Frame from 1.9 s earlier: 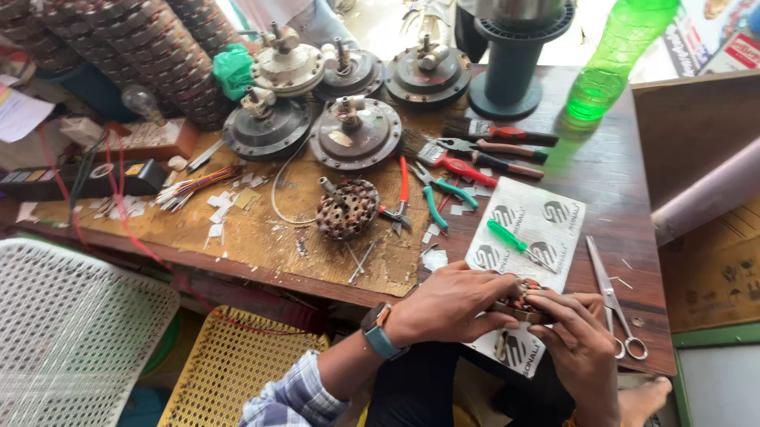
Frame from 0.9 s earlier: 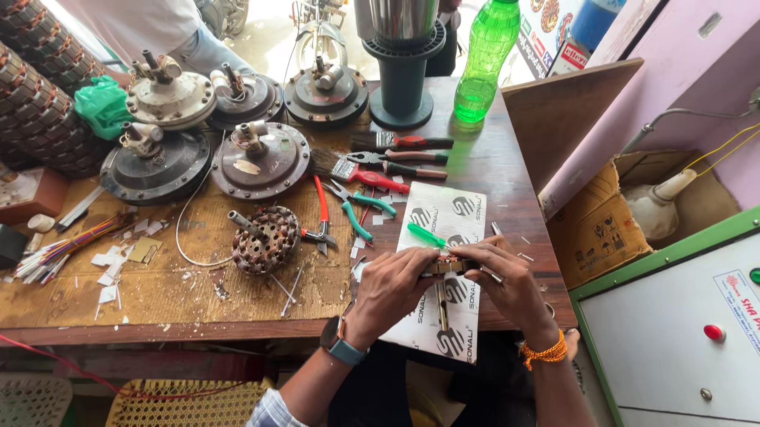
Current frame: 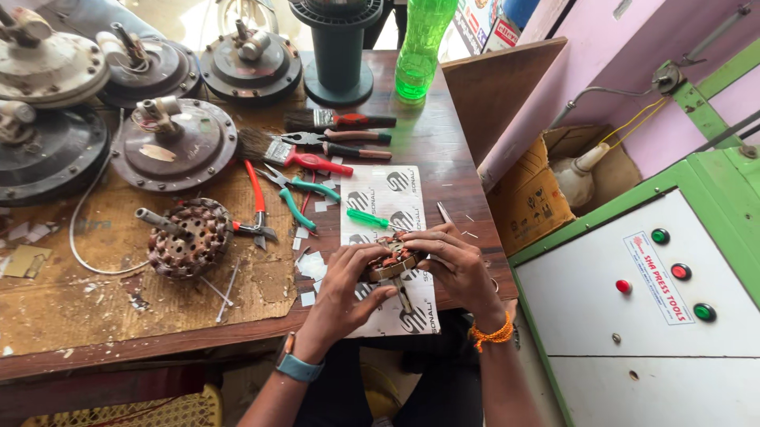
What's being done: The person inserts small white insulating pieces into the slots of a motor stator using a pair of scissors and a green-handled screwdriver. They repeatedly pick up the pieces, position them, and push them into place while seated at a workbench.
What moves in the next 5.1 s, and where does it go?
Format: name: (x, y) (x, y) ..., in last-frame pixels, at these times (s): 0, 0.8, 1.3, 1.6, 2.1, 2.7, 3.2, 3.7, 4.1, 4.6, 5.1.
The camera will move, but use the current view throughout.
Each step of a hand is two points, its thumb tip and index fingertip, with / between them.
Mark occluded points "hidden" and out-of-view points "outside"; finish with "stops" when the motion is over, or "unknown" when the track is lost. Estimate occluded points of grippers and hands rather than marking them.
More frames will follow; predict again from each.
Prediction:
copper-wound motor stator with shaft: (391, 261) (395, 262) (395, 264) (393, 264) (393, 264) (404, 263) (409, 264) (406, 266) (408, 265) (401, 260) (388, 251)
small white insulating piece: hidden hidden hidden (403, 285) (402, 285) (408, 286) (421, 296) (447, 317) (468, 335) (498, 359) (475, 336)
left hand: (399, 293)/(386, 251) (398, 295)/(388, 253) (398, 293)/(382, 260) (401, 287)/(385, 256) (402, 286)/(386, 255) (403, 288)/(395, 254) (405, 291)/(406, 259) (404, 292)/(402, 263) (407, 288)/(405, 257) (399, 273)/(407, 241) (376, 235)/(386, 213)
right hand: (413, 267)/(408, 243) (413, 274)/(412, 248) (407, 284)/(414, 254) (400, 289)/(410, 253) (402, 289)/(410, 257) (408, 287)/(414, 260) (441, 292)/(434, 291) (433, 295)/(431, 293) (439, 286)/(430, 286) (507, 363)/(501, 363) (473, 349)/(481, 331)

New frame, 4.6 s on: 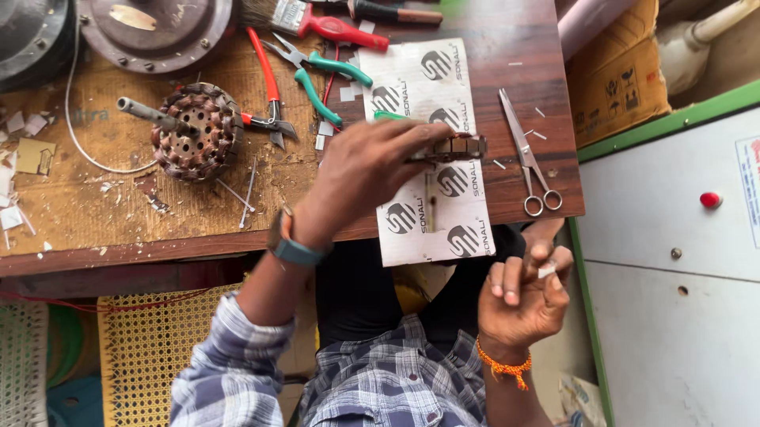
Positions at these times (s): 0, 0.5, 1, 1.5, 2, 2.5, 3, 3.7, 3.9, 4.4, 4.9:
copper-wound motor stator with shaft: (442, 149) (426, 139) (461, 162) (431, 177) (427, 139) (424, 144) (419, 148) (425, 169) (427, 154) (421, 148) (421, 145)
small white insulating piece: (546, 270) (520, 240) (457, 348) hidden hidden hidden hidden hidden hidden hidden hidden
left hand: (437, 166)/(452, 125) (411, 117)/(426, 84) (449, 177)/(470, 131) (411, 195)/(435, 131) (426, 162)/(426, 115) (434, 164)/(428, 117) (422, 163)/(418, 124) (424, 173)/(424, 137) (422, 165)/(423, 129) (423, 154)/(418, 112) (420, 159)/(420, 113)
right hand: (557, 276)/(549, 274) (515, 253)/(529, 235) (403, 310)/(426, 315) (441, 201)/(444, 180) (459, 220)/(463, 215) (504, 237)/(510, 237) (528, 237)/(532, 235) (646, 48)/(598, 6) (503, 131)/(496, 127) (443, 170)/(437, 159) (434, 172)/(432, 163)

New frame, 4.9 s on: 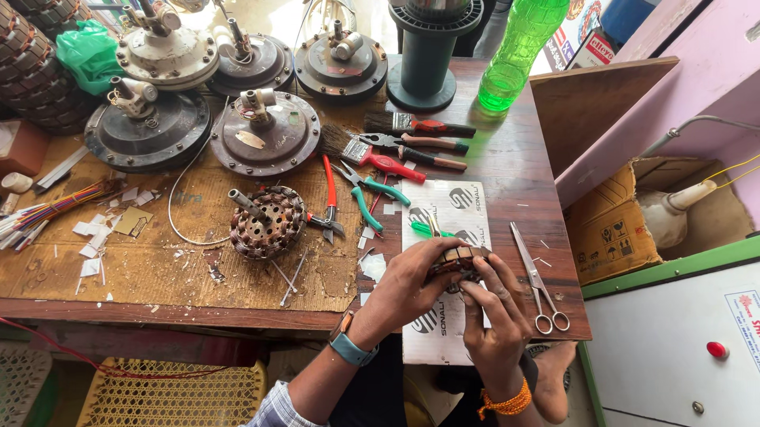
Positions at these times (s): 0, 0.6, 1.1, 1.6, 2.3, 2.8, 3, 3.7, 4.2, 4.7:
copper-wound motor stator with shaft: (458, 266) (462, 262) (472, 265) (460, 266) (465, 269) (475, 271) (467, 273) (469, 273) (464, 275) (457, 279)
small white insulating piece: hidden hidden hidden hidden (506, 299) (505, 250) hidden hidden hidden hidden
left hand: (458, 276)/(460, 242) (463, 275)/(472, 238) (465, 271)/(481, 241) (462, 277)/(474, 250) (460, 279)/(468, 247) (464, 278)/(479, 242) (464, 278)/(478, 242) (463, 269)/(465, 245) (461, 277)/(470, 258) (458, 288)/(461, 265)
right hand: (467, 289)/(465, 282) (475, 283)/(472, 279) (487, 277)/(482, 276) (478, 298)/(480, 297) (526, 313)/(524, 302) (521, 247)/(522, 239) (497, 218)/(496, 215) (484, 198)/(473, 199) (480, 200)/(470, 200) (472, 206)/(466, 206)

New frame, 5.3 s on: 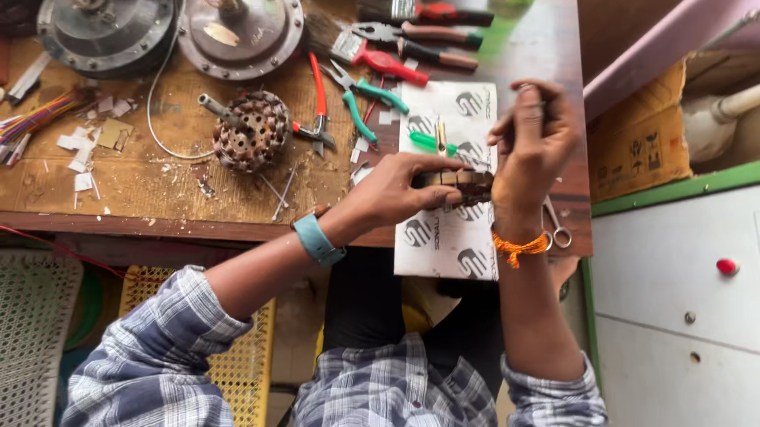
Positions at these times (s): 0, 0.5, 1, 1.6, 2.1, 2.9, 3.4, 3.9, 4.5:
copper-wound motor stator with shaft: (454, 186) (463, 185) (469, 182) (463, 182) (466, 192) (465, 186) stops
small white insulating piece: hidden hidden hidden hidden (499, 184) (489, 183) (483, 183) (488, 177) (490, 177)
left hand: (459, 203)/(467, 167) (465, 203)/(470, 169) (476, 198)/(484, 153) (464, 193)/(483, 161) (471, 199)/(486, 169) (477, 189)/(492, 156) (474, 189)/(492, 157) stops
right hand: (527, 92)/(514, 94) (492, 195)/(501, 196) (483, 205)/(490, 207) (482, 202)/(488, 201) (505, 182)/(512, 176) (499, 191)/(491, 173) (497, 186)/(492, 172) (496, 186)/(496, 169) (502, 183)/(503, 166)

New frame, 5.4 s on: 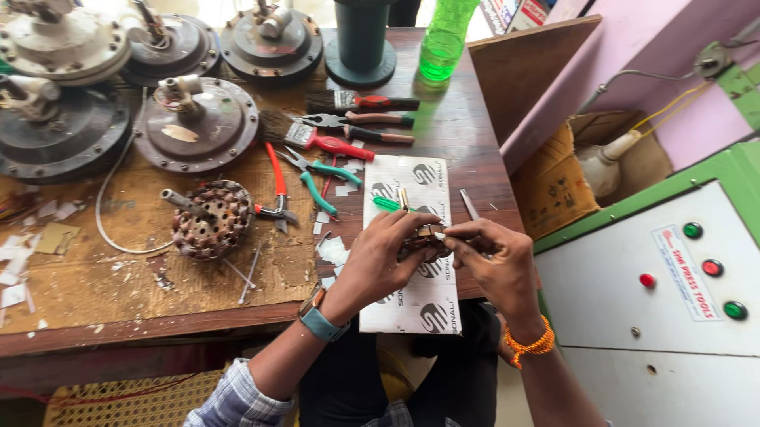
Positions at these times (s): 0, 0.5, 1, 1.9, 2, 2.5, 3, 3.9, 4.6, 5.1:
copper-wound motor stator with shaft: (422, 241) (421, 239) (414, 246) (417, 246) (419, 245) (413, 245) (417, 244) (412, 253) stops
small white insulating piece: (439, 236) (442, 236) (433, 240) (434, 239) (434, 238) (434, 236) (431, 238) (426, 254) stops
left hand: (430, 253)/(436, 219) (433, 253)/(436, 219) (427, 253)/(432, 217) (423, 257)/(429, 221) (422, 257)/(430, 220) (419, 253)/(426, 219) (418, 254)/(428, 214) (430, 266)/(433, 233) (419, 262)/(423, 236) (428, 267)/(429, 251)
right hand: (448, 242)/(447, 230) (449, 245)/(450, 233) (442, 242)/(445, 230) (442, 247)/(441, 234) (442, 246)/(441, 234) (440, 246)/(441, 231) (440, 249)/(442, 235) (437, 255)/(438, 253) (444, 258)/(443, 249) (443, 260)/(436, 250)

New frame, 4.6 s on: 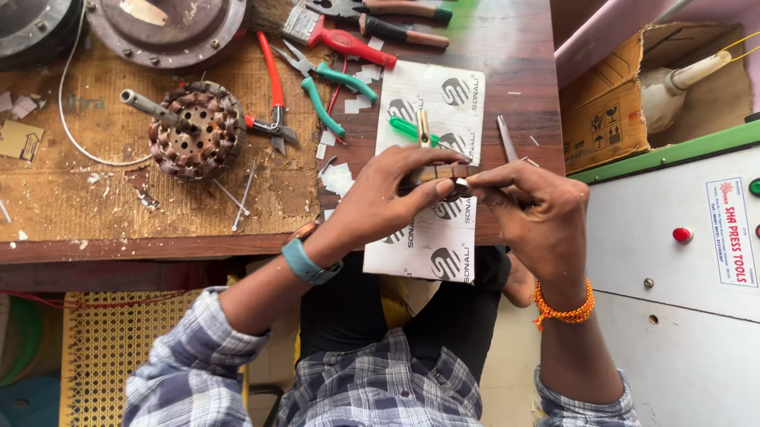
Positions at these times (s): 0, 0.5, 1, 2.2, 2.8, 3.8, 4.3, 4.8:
copper-wound motor stator with shaft: (442, 179) (438, 184) (452, 177) (451, 179) (453, 194) (448, 213) (437, 210) (431, 204)
small white insulating piece: (462, 181) (458, 185) (467, 185) (459, 184) (467, 202) (442, 222) (440, 219) hidden
left hand: (448, 190)/(456, 159) (456, 196)/(458, 177) (463, 189)/(465, 160) (465, 191)/(463, 163) (460, 215)/(469, 170) (445, 225)/(435, 192) (439, 221)/(431, 189) (433, 226)/(422, 183)
right hand: (478, 188)/(478, 178) (477, 191)/(471, 177) (484, 186)/(482, 175) (474, 188)/(471, 180) (465, 204)/(482, 170) (448, 229)/(464, 174) (438, 225)/(443, 182) (435, 217)/(447, 172)

